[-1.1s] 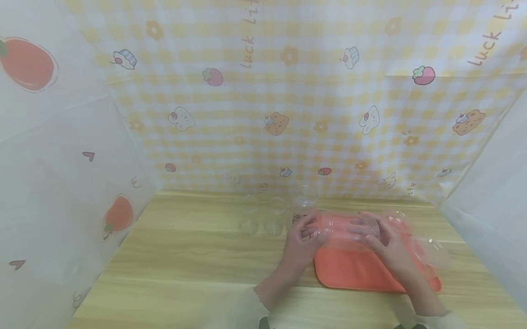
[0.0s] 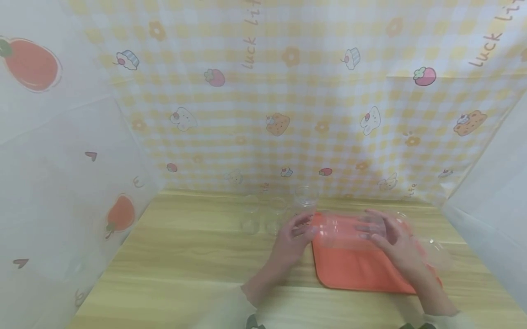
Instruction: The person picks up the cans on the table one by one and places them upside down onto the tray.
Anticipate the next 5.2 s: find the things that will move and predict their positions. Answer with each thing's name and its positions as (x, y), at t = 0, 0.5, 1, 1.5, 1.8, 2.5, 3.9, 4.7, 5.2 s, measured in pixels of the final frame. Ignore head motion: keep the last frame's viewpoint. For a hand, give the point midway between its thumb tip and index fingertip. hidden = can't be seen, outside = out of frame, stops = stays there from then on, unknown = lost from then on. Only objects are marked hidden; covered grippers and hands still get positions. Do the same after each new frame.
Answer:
wide clear plastic can: (352, 230) (356, 230) (361, 229) (364, 227) (366, 227) (368, 225) (365, 226) (365, 224) (367, 219)
left hand: (312, 222) (302, 223) (291, 222) (283, 229) (274, 230) (254, 217) (255, 203) stops
right hand: (367, 223) (371, 222) (374, 221) (377, 220) (378, 220) (381, 217) (374, 216) (370, 215) (367, 212)

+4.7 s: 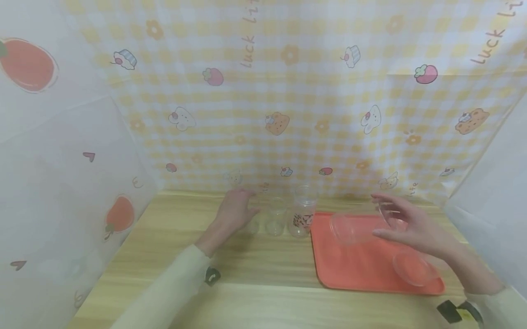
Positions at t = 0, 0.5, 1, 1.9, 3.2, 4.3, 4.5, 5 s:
slim clear plastic can: (250, 215) (250, 215) (250, 215) (250, 215) (250, 215) (250, 214) (246, 215) (238, 217)
left hand: (254, 204) (254, 204) (255, 204) (254, 204) (254, 204) (254, 203) (251, 203) (239, 204)
right hand: (371, 215) (368, 212) (365, 210) (360, 210) (355, 206) (364, 197) (368, 197) (374, 201)

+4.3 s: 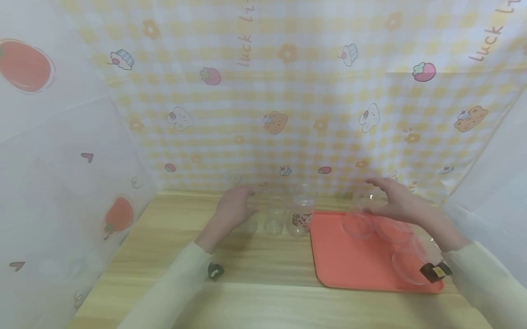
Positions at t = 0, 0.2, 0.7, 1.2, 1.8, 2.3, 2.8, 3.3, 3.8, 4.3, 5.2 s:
slim clear plastic can: (248, 214) (245, 214) (237, 217) (232, 221) (231, 226) (230, 230) (232, 231) (236, 231) (242, 230) (251, 228) (259, 226)
left hand: (252, 203) (249, 203) (238, 203) (232, 208) (227, 212) (226, 218) (225, 221) (227, 222) (230, 219) (235, 221) (239, 221)
right hand: (362, 196) (366, 196) (372, 199) (376, 200) (383, 210) (386, 216) (390, 219) (387, 222) (380, 222) (373, 223) (364, 224)

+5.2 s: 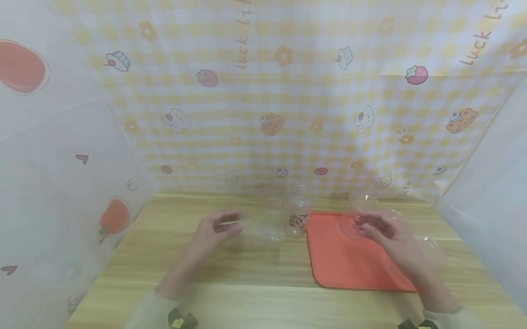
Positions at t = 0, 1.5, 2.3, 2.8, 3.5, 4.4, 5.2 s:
slim clear plastic can: (256, 227) (266, 226) (272, 225) (279, 225) (285, 228) (293, 228) (298, 228)
left hand: (236, 222) (246, 221) (252, 220) (258, 220) (264, 221) (270, 223) (273, 221)
right hand: (360, 224) (344, 225) (337, 225) (331, 227) (323, 231) (312, 233) (313, 234)

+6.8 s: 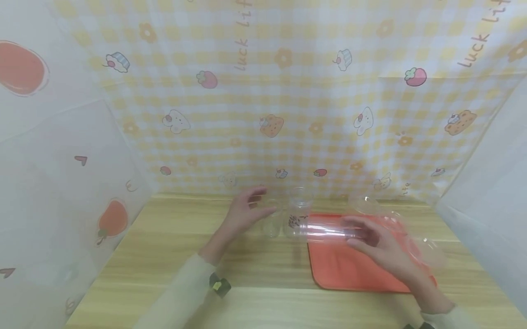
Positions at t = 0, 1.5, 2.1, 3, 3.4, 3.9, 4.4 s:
slim clear plastic can: (324, 229) (336, 232) (337, 233) (343, 233) (349, 232) (357, 232) (362, 237)
right hand: (344, 232) (356, 235) (356, 235) (359, 231) (360, 230) (364, 230) (367, 231)

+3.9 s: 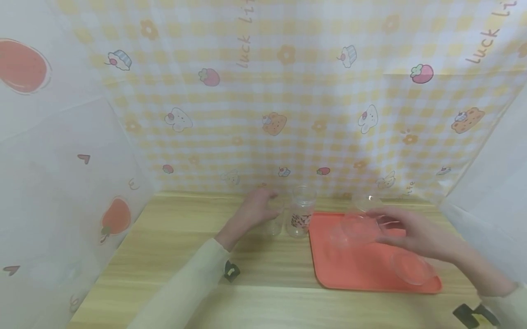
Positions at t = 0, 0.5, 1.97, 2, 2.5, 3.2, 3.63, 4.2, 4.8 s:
slim clear plastic can: (361, 232) (366, 237) (382, 247) stops
slim clear plastic can: (273, 217) (273, 217) (273, 217) (273, 217) (273, 217) (273, 217) (273, 217) (270, 217) (261, 218)
left hand: (277, 204) (277, 204) (276, 205) (276, 205) (277, 204) (276, 204) (276, 204) (273, 205) (262, 206)
right hand: (367, 230) (371, 231) (380, 244) (380, 244) (377, 247) (373, 246) (373, 240) (372, 235) (372, 234)

